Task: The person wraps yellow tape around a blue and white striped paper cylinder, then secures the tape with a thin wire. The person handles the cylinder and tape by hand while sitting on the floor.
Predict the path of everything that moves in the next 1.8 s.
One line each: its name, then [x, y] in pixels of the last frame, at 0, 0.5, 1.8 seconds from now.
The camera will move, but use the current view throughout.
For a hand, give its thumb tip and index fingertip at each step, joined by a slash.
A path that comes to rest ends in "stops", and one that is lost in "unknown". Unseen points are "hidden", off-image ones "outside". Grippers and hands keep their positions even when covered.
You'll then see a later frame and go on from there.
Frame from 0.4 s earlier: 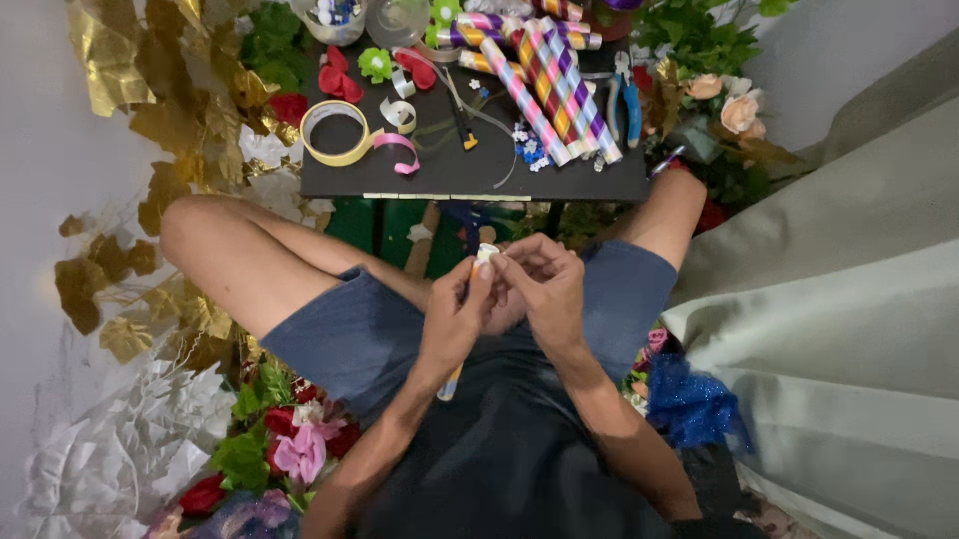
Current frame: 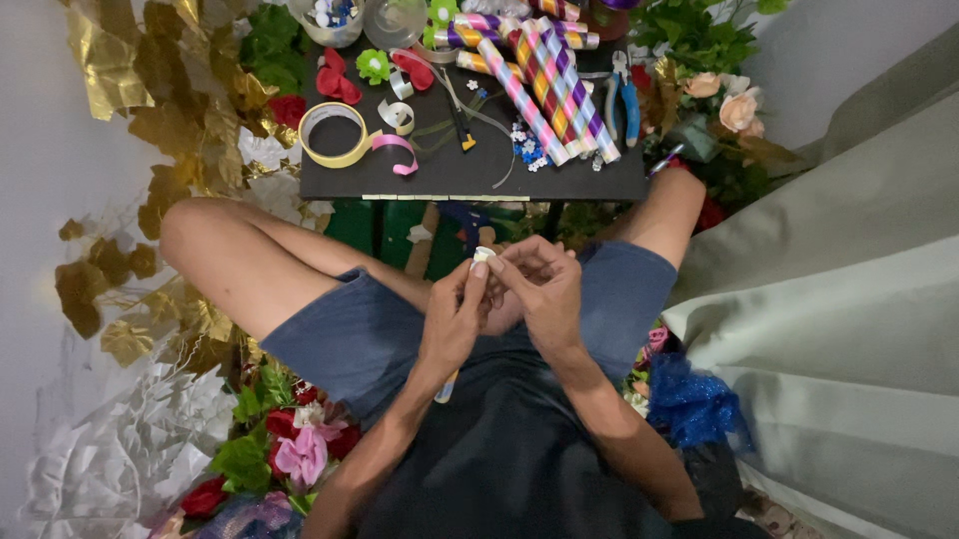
left hand: [479, 259]/[492, 295] [480, 260]/[492, 295] [497, 275]/[503, 310]
right hand: [489, 257]/[494, 260] [487, 256]/[493, 258] [499, 274]/[500, 272]

